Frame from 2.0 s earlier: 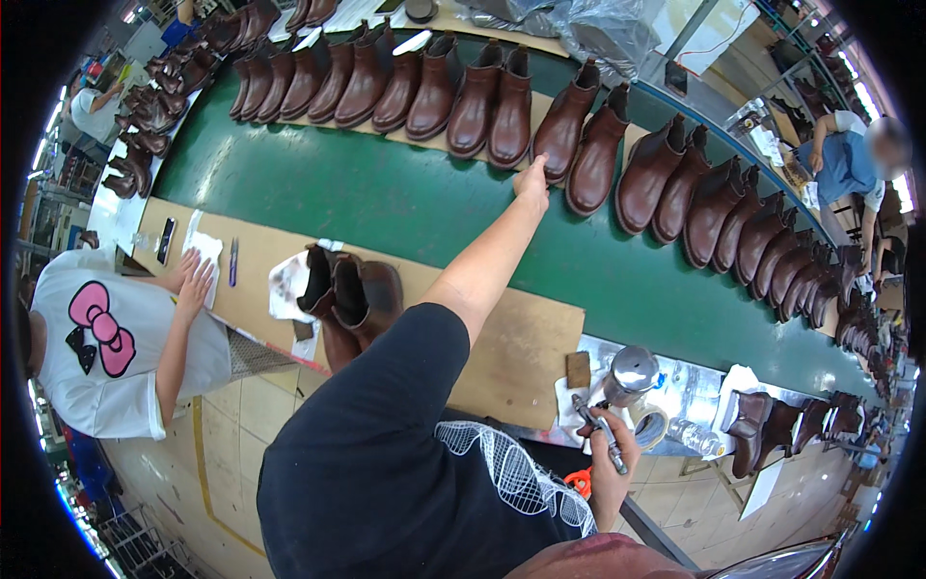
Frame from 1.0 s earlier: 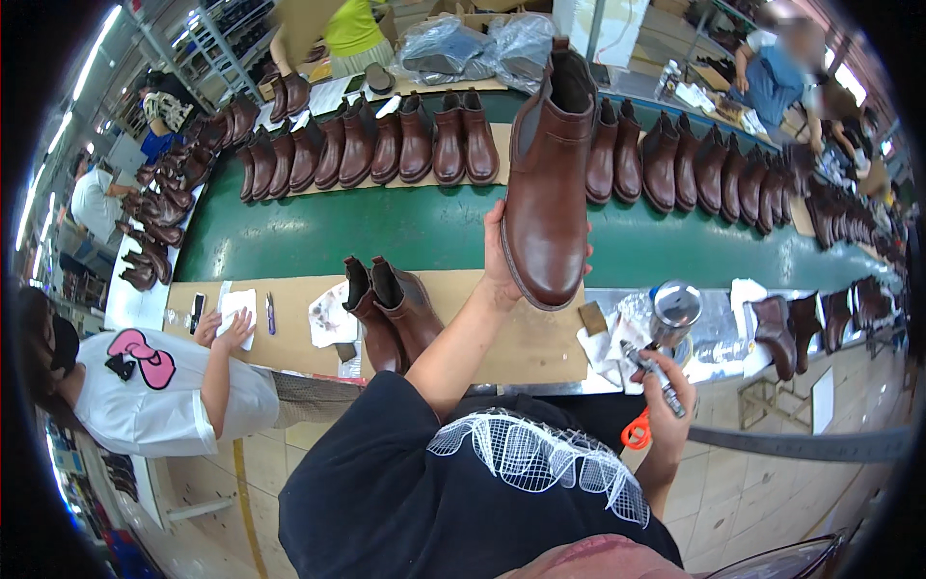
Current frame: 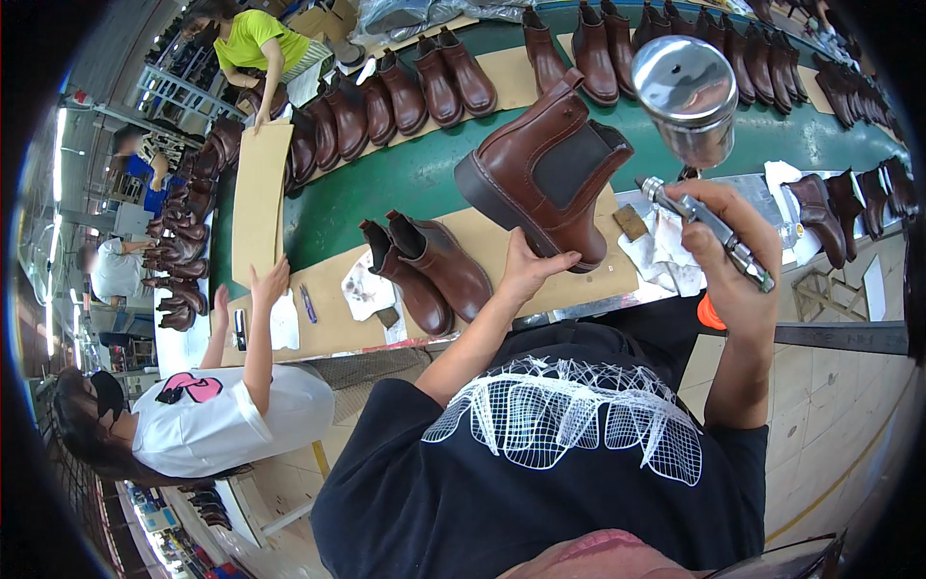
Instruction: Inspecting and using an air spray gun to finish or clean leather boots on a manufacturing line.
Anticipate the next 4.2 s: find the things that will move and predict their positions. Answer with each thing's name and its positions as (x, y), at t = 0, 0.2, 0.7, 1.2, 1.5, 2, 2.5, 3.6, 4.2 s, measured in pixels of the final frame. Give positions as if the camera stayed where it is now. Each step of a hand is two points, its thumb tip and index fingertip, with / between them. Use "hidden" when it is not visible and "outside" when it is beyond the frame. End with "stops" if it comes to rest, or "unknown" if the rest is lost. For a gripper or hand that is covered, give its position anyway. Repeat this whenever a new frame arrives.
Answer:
metal air spray gun: (692, 166) (657, 186) (645, 209) (694, 182) (648, 195) (623, 207) (709, 189) (680, 197) (682, 199)
brown leather boot: (547, 174) (549, 168) (536, 167) (534, 168) (530, 158) (523, 163) (528, 178) (531, 179) (562, 198)
left hand: (580, 255)/(553, 215) (584, 253)/(553, 210) (578, 251)/(549, 202) (580, 244)/(546, 207) (581, 235)/(545, 205) (581, 236)/(546, 205) (534, 224)/(507, 198) (506, 208)/(547, 200) (517, 204)/(564, 203)
right hand: (680, 228)/(683, 194) (652, 258)/(657, 223) (641, 268)/(645, 239) (678, 240)/(679, 213) (635, 261)/(642, 227) (620, 270)/(624, 240) (691, 244)/(690, 221) (677, 244)/(673, 222) (674, 262)/(677, 231)

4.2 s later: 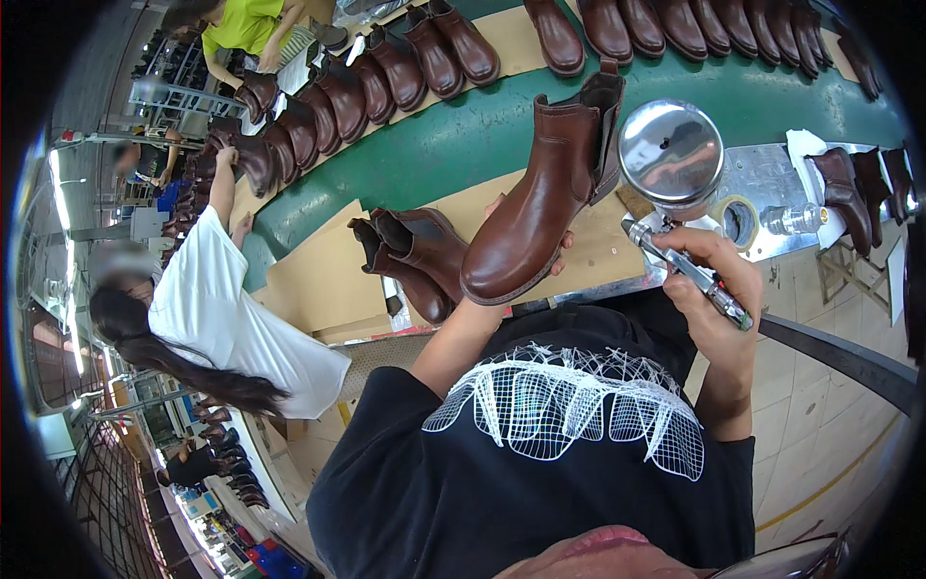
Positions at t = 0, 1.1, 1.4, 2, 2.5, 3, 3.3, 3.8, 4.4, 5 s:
metal air spray gun: (674, 207) (673, 194) (665, 171) (664, 183) (655, 188) (674, 218) (663, 227) (644, 174) (669, 186) (620, 205)
brown leather boot: (547, 188) (490, 51) (518, 35) stops
brown leather boot: (466, 43) (466, 43) (466, 43) (466, 43) (464, 24) (483, 103) (482, 153) (506, 180) (499, 165) (486, 168)
left hand: (502, 194)/(554, 190) (470, 81)/(511, 65) (506, 66)/(524, 74) (475, 71)/(483, 86) (473, 43)/(483, 50) (451, 128)/(511, 97) (457, 179)/(517, 163) (476, 212)/(516, 198) (505, 220)/(494, 178) (509, 222)/(466, 184)
right hand: (659, 285)/(666, 245) (676, 237)/(664, 222) (668, 208)/(656, 196) (664, 228)/(655, 210) (657, 238)/(648, 220) (676, 270)/(663, 247) (657, 286)/(649, 260) (623, 268)/(630, 221) (646, 259)/(647, 221) (597, 301)/(605, 250)

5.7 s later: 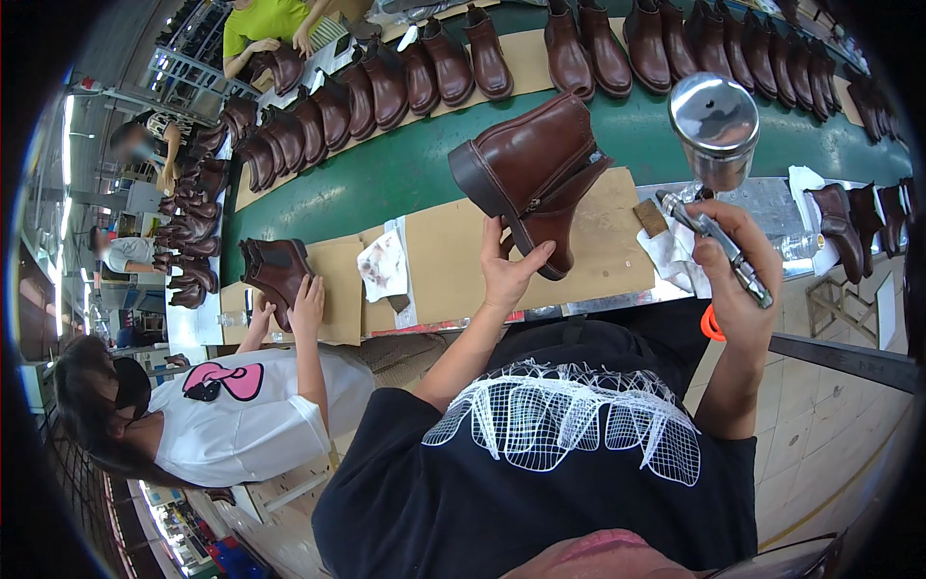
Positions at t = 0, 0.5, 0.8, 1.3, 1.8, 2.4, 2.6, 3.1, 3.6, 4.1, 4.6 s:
metal air spray gun: (713, 178) (710, 189) (727, 191) (697, 185) (672, 221) (679, 235) (695, 225) (723, 200) (706, 205) (688, 185) (686, 190)
brown leather boot: (534, 177) (544, 188) (552, 194) (549, 212) (549, 210) (550, 211) (553, 213) (559, 220) (537, 104) (520, 34) (520, 34)
left hand: (554, 246)/(517, 204) (540, 238)/(530, 199) (517, 225)/(548, 212) (520, 224)/(573, 235) (516, 218)/(573, 227) (502, 216)/(559, 215) (510, 217)/(561, 218) (512, 219)/(560, 215) (508, 121)/(556, 112) (513, 90)/(531, 103) (482, 70)/(501, 84)
right hand: (694, 243)/(695, 214) (687, 258)/(693, 222) (701, 252)/(705, 220) (680, 253)/(686, 222) (667, 288)/(670, 260) (668, 289)/(673, 269) (683, 278)/(686, 259) (703, 254)/(707, 229) (705, 251)/(694, 231) (690, 225)/(680, 209) (688, 230)/(677, 215)

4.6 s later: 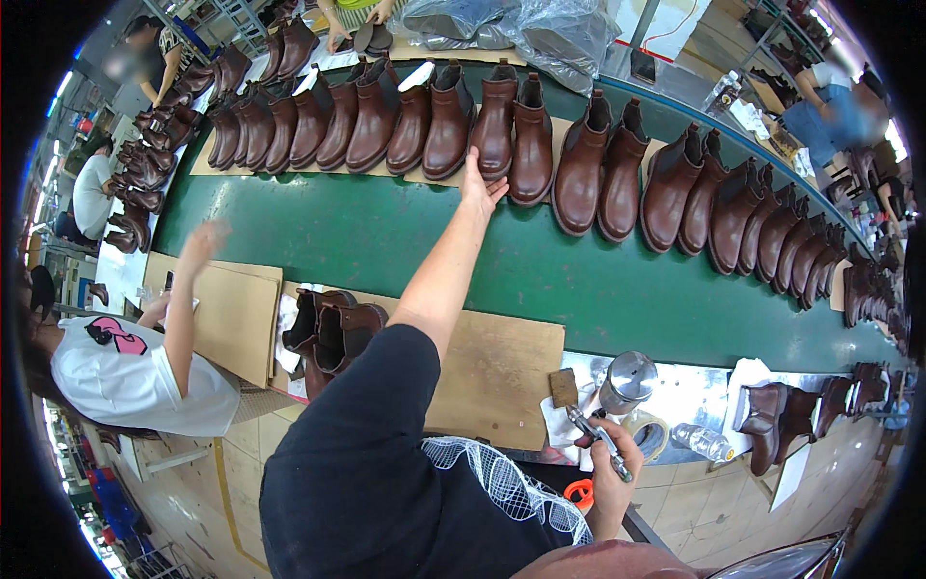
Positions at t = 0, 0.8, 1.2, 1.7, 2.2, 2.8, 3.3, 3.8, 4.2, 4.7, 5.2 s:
metal air spray gun: (615, 405) (620, 484) (622, 536) (553, 519) (556, 513) (631, 520) (546, 514) (580, 499) (660, 493) (623, 478) (602, 421)
brown leather boot: (493, 124) (469, 192) (481, 304) (478, 331) (481, 333) (489, 350) (478, 342) (478, 354) (489, 351) (447, 348) (484, 157)
left hand: (478, 149)/(492, 168) (421, 217)/(508, 208) (502, 382)/(487, 313) (504, 411)/(484, 343) (506, 411)/(486, 347) (496, 420)/(491, 371) (497, 416)/(484, 358) (488, 425)/(480, 363) (475, 412)/(480, 361) (409, 329)/(486, 356) (437, 180)/(494, 182)
right hand: (596, 444)/(593, 425) (588, 516)/(589, 496) (563, 561)/(581, 537) (500, 554)/(525, 529) (503, 543)/(526, 519) (567, 547)/(593, 520) (497, 548)/(518, 531) (541, 531)/(558, 513) (605, 516)/(622, 494) (592, 509)/(592, 491) (581, 464)/(575, 445)

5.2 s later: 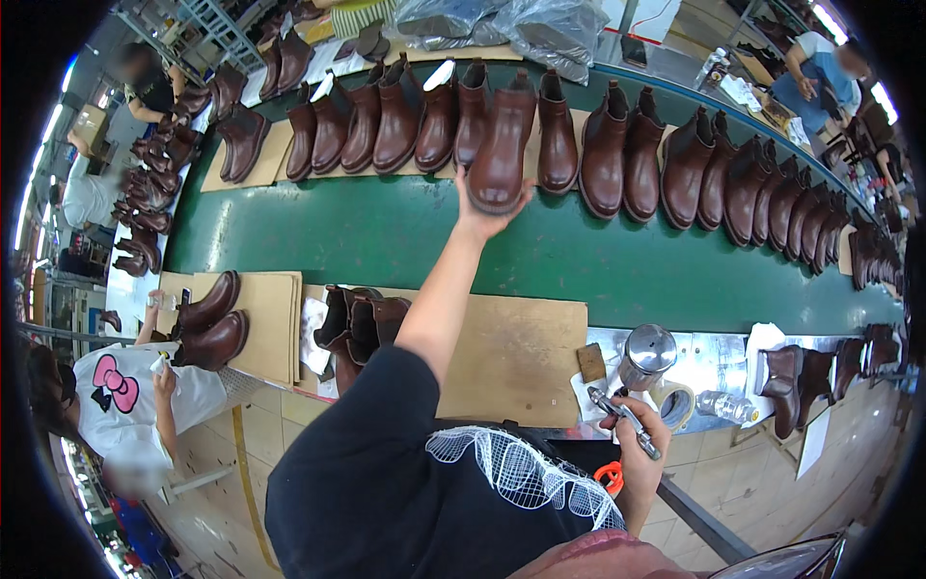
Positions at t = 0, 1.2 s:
metal air spray gun: (637, 379) (687, 358)
brown leather boot: (501, 146) (545, 245)
left hand: (457, 172)/(511, 170) (518, 296)/(518, 276)
right hand: (622, 423)/(614, 406) (645, 409)/(652, 377)

